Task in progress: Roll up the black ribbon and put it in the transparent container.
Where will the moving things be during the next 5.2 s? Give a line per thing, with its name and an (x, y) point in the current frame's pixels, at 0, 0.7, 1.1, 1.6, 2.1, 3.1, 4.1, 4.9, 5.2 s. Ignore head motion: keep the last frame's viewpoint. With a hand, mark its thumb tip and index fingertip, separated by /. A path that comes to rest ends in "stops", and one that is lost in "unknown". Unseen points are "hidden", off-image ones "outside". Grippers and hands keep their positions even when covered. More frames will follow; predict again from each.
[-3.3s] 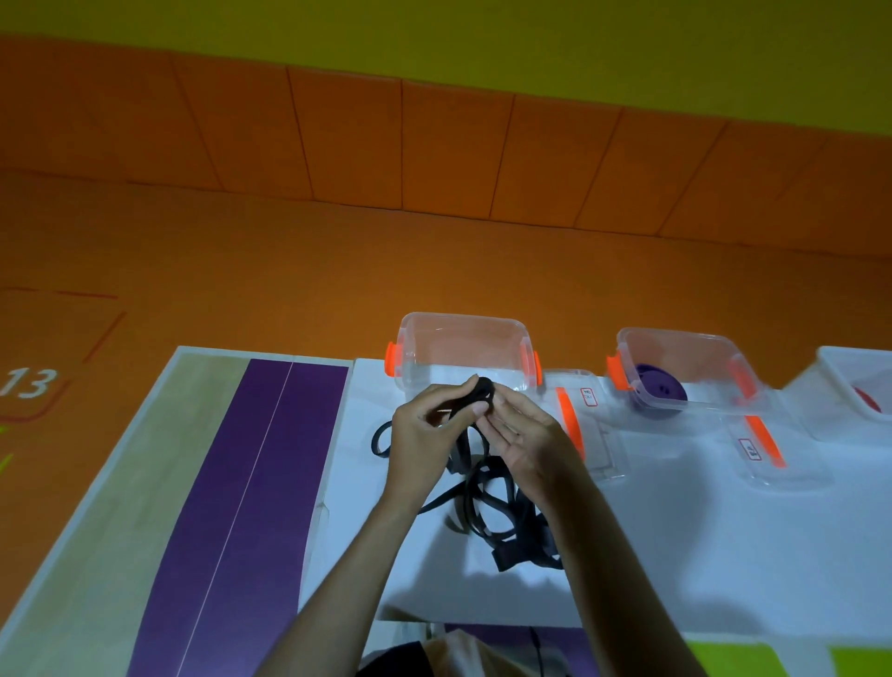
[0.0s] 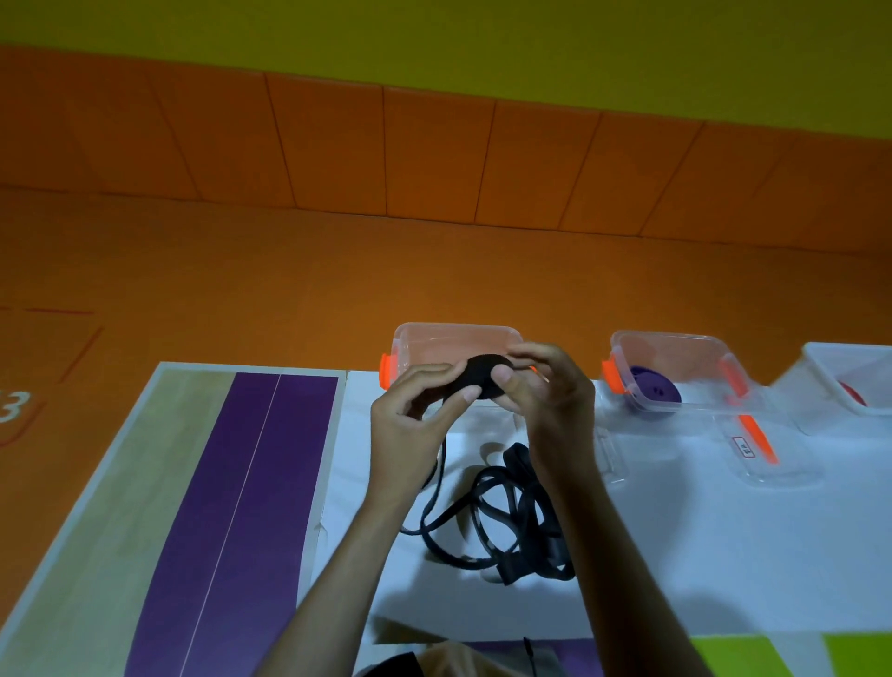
left hand: (476, 392)/(464, 368) (474, 388)/(468, 361) (474, 386)/(466, 366) (478, 392)/(471, 369) (472, 393)/(467, 367) (468, 391)/(461, 358) (466, 384)/(453, 351) (468, 391)/(453, 361) (463, 390)/(452, 365)
right hand: (496, 371)/(505, 358) (491, 374)/(501, 359) (496, 373)/(504, 356) (491, 390)/(509, 386) (497, 379)/(513, 364) (498, 374)/(512, 364) (489, 382)/(513, 372) (500, 371)/(529, 360) (496, 371)/(526, 355)

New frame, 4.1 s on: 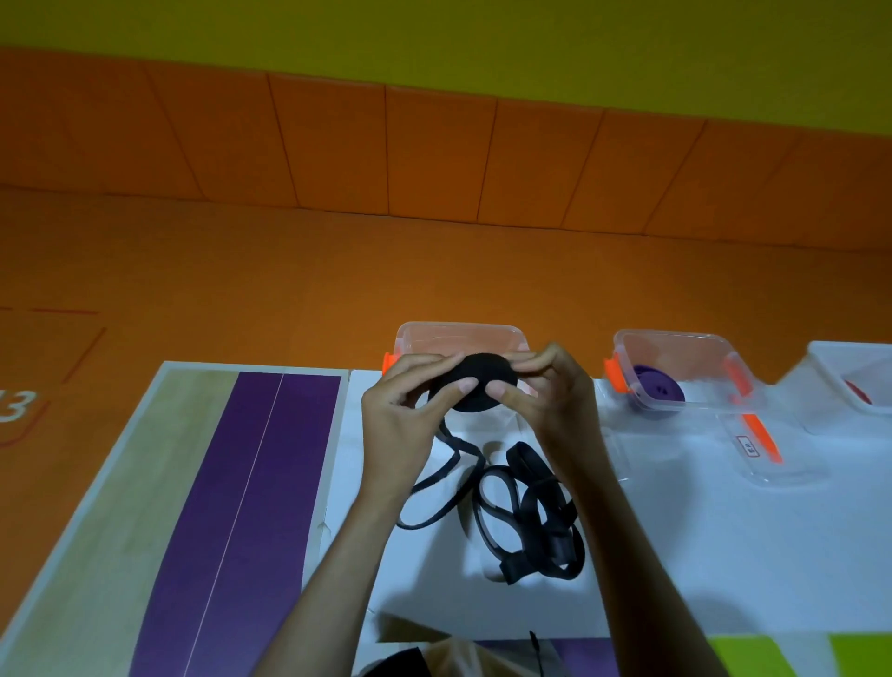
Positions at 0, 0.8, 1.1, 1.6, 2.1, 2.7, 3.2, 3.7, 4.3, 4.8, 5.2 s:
narrow black ribbon: (481, 381) (490, 376) (492, 375) (494, 378) (491, 387) (488, 388) (489, 376) (476, 383) (479, 402) (480, 414) (500, 399)
left hand: (469, 383)/(456, 350) (471, 390)/(455, 359) (466, 388)/(455, 363) (471, 383)/(460, 355) (461, 386)/(456, 365) (464, 384)/(456, 362) (464, 388)/(451, 357) (453, 389)/(441, 363) (452, 405)/(441, 369) (457, 403)/(438, 373) (471, 395)/(467, 370)
right hand: (492, 380)/(515, 371) (503, 369)/(532, 358) (499, 370)/(529, 353) (498, 372)/(526, 347) (499, 371)/(523, 354) (505, 377)/(532, 376) (496, 360)/(523, 346) (484, 374)/(508, 355) (483, 384)/(494, 365) (491, 389)/(518, 383) (511, 374)/(526, 359)

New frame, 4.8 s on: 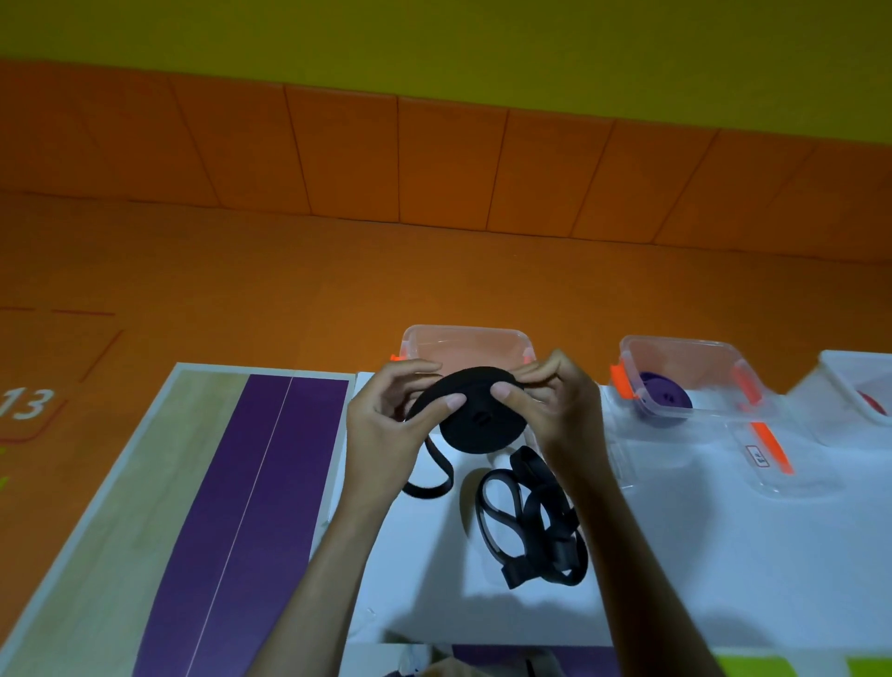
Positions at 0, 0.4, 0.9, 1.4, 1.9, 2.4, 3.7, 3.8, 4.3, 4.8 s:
narrow black ribbon: (481, 410) (500, 398) (494, 396) (498, 385) (488, 417) (497, 427) (507, 424) (509, 419) (480, 374) (459, 402)
left hand: (459, 399)/(441, 370) (473, 392)/(469, 367) (476, 383)/(468, 359) (468, 382)/(455, 347) (460, 396)/(451, 380) (468, 410)/(458, 388) (468, 404)/(451, 397) (473, 395)/(456, 375) (462, 344)/(457, 333) (452, 378)/(445, 370)
right hand: (493, 386)/(519, 381) (512, 372)/(527, 357) (498, 372)/(534, 361) (497, 369)/(531, 350) (491, 396)/(517, 376) (499, 379)/(526, 388) (509, 384)/(534, 385) (511, 379)/(535, 377) (494, 330)/(504, 328) (487, 380)/(483, 382)

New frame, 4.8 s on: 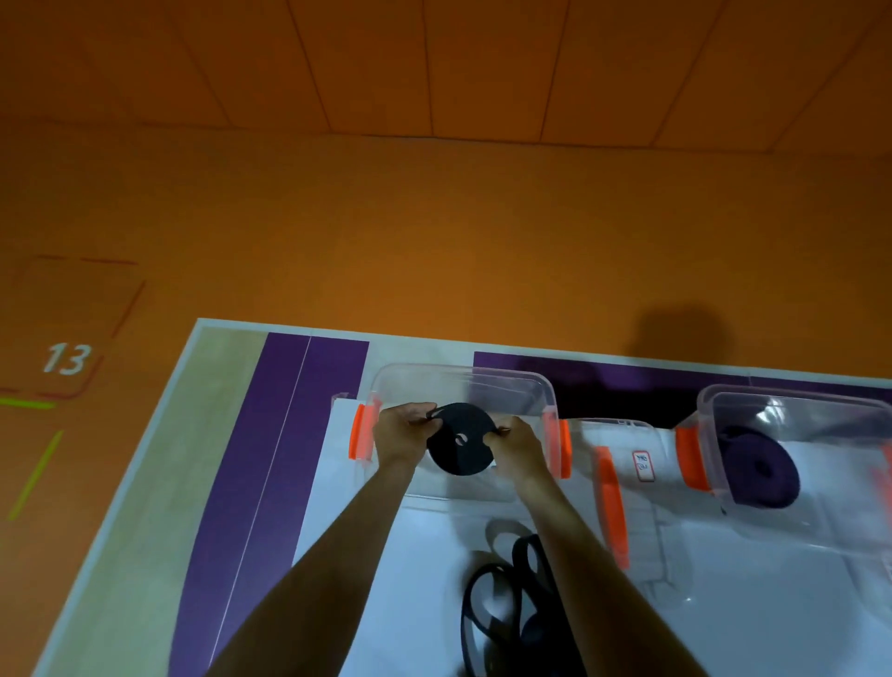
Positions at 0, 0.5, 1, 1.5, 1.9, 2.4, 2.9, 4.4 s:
wide black ribbon: (521, 621) (521, 621) (521, 621) (521, 621) (535, 631) (536, 637) (540, 652) (446, 664)
left hand: (443, 429)/(436, 416) (444, 423)/(433, 419) (440, 412)/(438, 405) (446, 458)/(452, 431) outside/(472, 621) outside/(570, 651) outside/(559, 654) outside
right hand: (489, 439)/(485, 435) (474, 449)/(486, 445) (474, 440)/(484, 436) (562, 545)/(549, 537) (569, 676)/(601, 644) outside (567, 674)/(583, 671) outside

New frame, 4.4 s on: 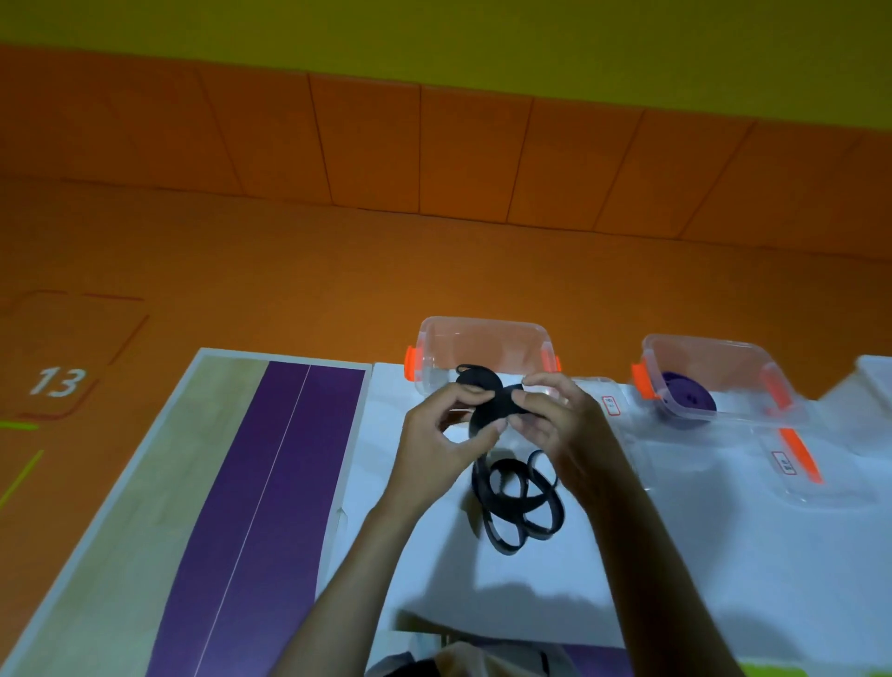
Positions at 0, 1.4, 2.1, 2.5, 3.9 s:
wide black ribbon: (505, 449) (498, 432) (493, 409) (495, 394) (497, 392)
left hand: (500, 421)/(490, 401) (479, 389)/(481, 371) (489, 379)/(485, 360) (486, 373)/(489, 347) (495, 389)/(485, 363)
right hand: (523, 395)/(521, 386) (506, 395)/(505, 385) (509, 386)/(514, 385) (506, 372)/(513, 352) (506, 378)/(518, 366)

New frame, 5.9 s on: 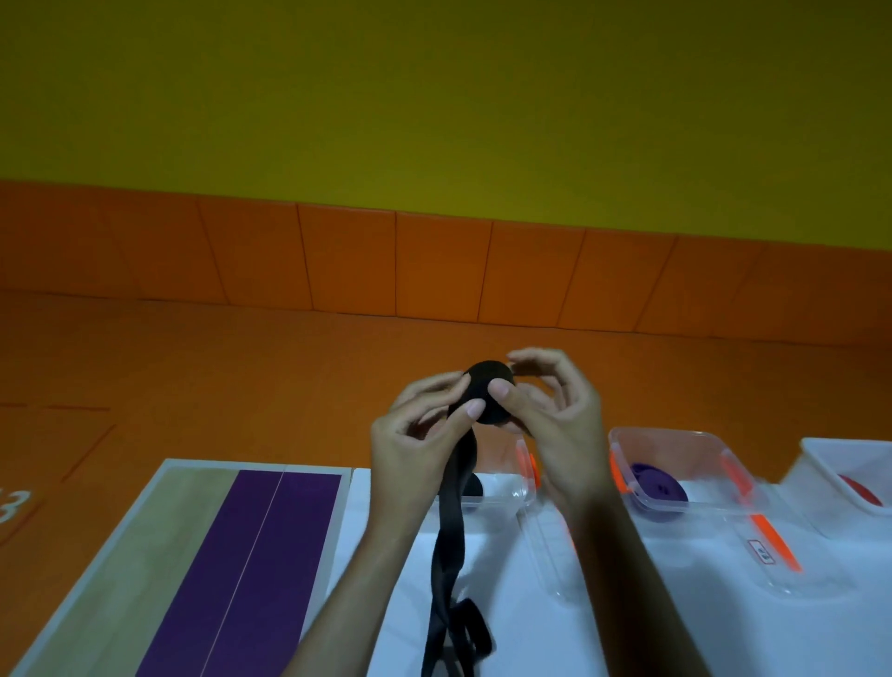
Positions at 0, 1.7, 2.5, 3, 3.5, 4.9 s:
wide black ribbon: (486, 396) hidden hidden hidden (466, 437) (484, 445)

